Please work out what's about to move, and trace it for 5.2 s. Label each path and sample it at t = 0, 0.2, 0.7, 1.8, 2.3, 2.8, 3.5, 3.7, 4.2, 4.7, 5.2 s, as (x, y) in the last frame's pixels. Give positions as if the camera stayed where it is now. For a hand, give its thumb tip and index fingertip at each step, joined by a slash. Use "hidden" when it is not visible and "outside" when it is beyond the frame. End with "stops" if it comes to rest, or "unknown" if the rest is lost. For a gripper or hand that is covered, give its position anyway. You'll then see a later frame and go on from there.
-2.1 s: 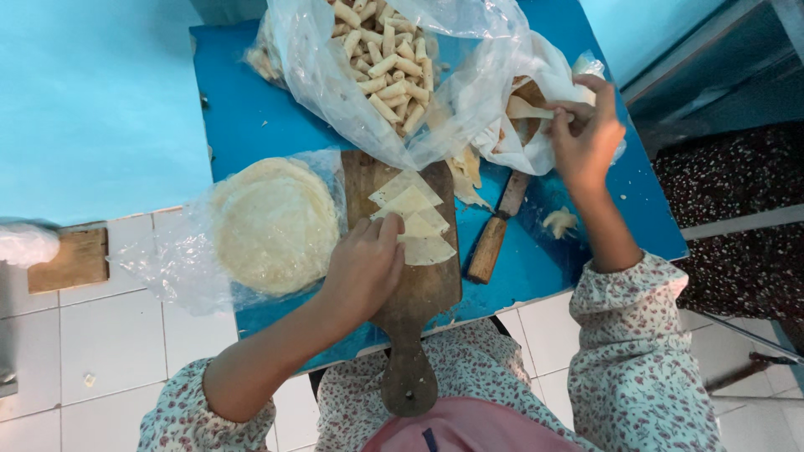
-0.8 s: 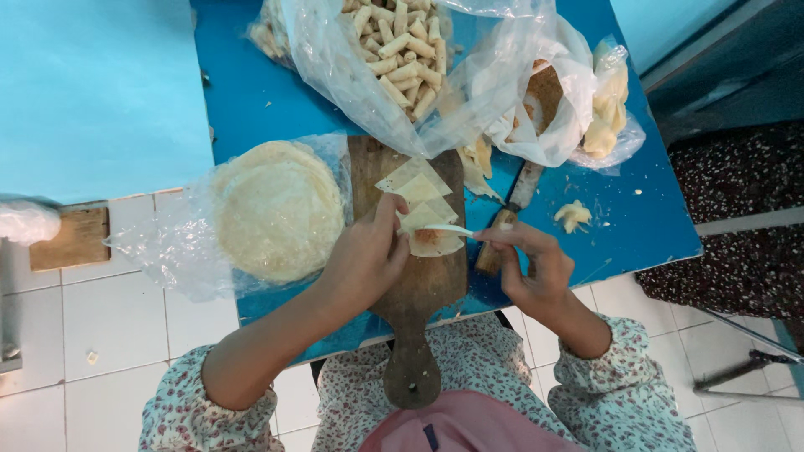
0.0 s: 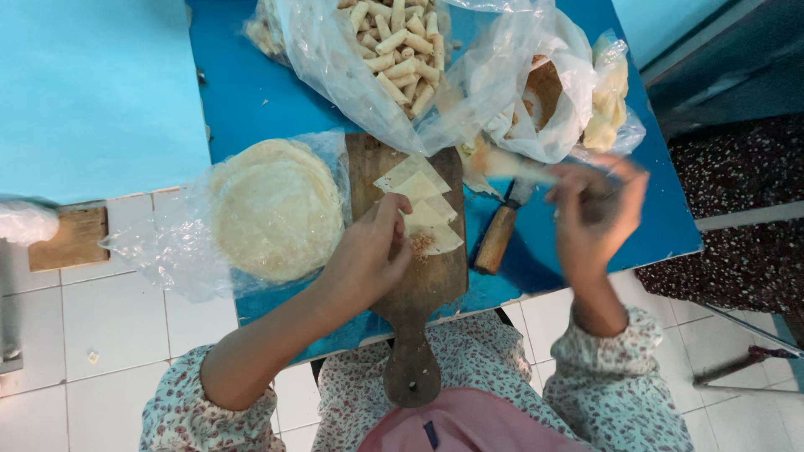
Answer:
small white plastic spoon: (515, 166) (579, 103) (550, 125) stops
triangular pastry wrapper: (433, 240) (433, 240) (429, 237) (429, 232) (426, 226) (418, 231) (422, 231) (422, 231) (422, 228) (421, 223) (421, 216)
left hand: (408, 239)/(404, 211) (407, 242)/(405, 213) (399, 236)/(399, 204) (408, 242)/(415, 215) (409, 243)/(418, 218) (404, 255)/(409, 242) (405, 250)/(411, 242) (403, 246)/(414, 234) (402, 246)/(412, 235) (404, 243)/(411, 232) (404, 230)/(410, 217)
right hand: (568, 171)/(598, 158) (580, 142)/(615, 111) (432, 320)/(412, 274) (438, 247)/(457, 195) (429, 249)/(447, 221) (429, 254)/(431, 228) (433, 249)/(436, 214) (437, 245)/(436, 203) (433, 251)/(433, 226) (435, 240)/(431, 202) (433, 232)/(430, 210)

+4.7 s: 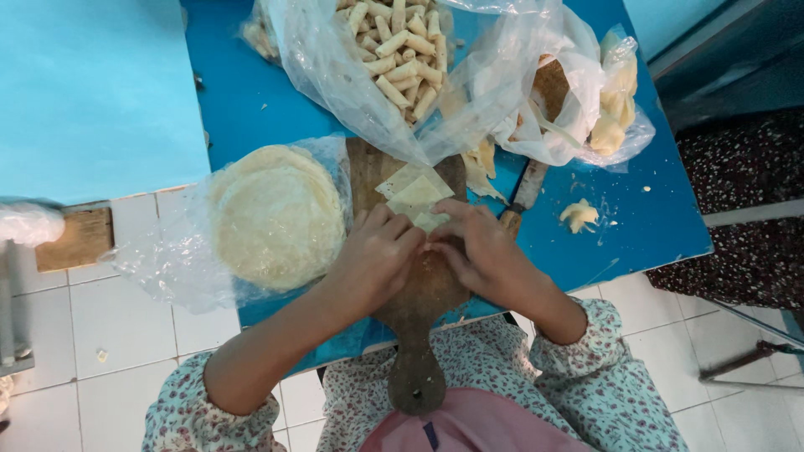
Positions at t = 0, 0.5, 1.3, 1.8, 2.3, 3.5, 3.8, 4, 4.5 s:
small white plastic spoon: (558, 131) (558, 131) (558, 131) (558, 131) hidden (575, 95) (570, 103) (575, 98) (528, 130)
triangular pastry wrapper: (420, 205) (420, 205) (420, 205) (420, 205) (420, 205) (435, 211) stops
left hand: (410, 255)/(417, 243) (410, 240)/(416, 228) (408, 229)/(418, 199) (414, 249)/(435, 226) (421, 247)/(415, 210) (409, 217)/(403, 199) (409, 221)/(407, 207) (409, 223)/(405, 209) (407, 221)/(398, 190)
right hand: (441, 251)/(438, 214) (439, 243)/(437, 223) (446, 238)/(431, 213) (453, 227)/(472, 179) (483, 173)/(551, 152) (598, 84)/(619, 59) (595, 84)/(615, 62) (611, 77)/(638, 54) (580, 105)/(599, 82)

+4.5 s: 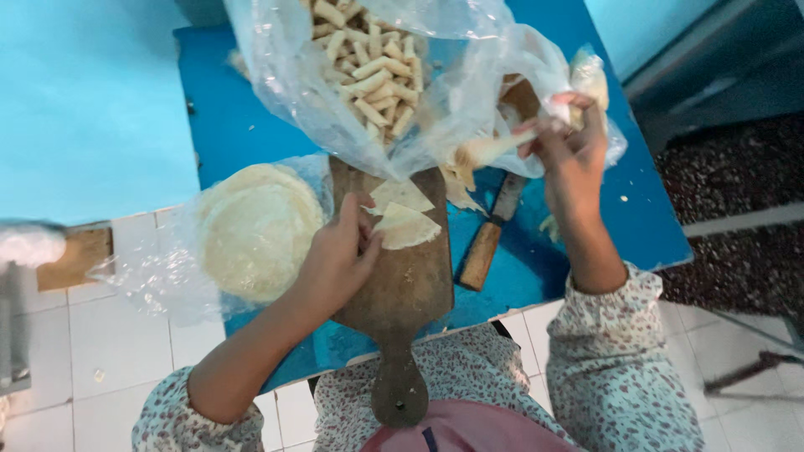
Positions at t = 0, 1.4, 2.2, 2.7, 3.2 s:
small white plastic spoon: (495, 147) (535, 136) stops
left hand: (381, 236)/(371, 207) (393, 244)/(395, 218) (392, 244)/(389, 226) (391, 255)/(391, 243) (383, 261)/(389, 244)
right hand: (542, 123)/(558, 100) (533, 134)/(583, 103) (415, 240)/(424, 210) (414, 260)/(411, 222) (415, 264)/(411, 229)

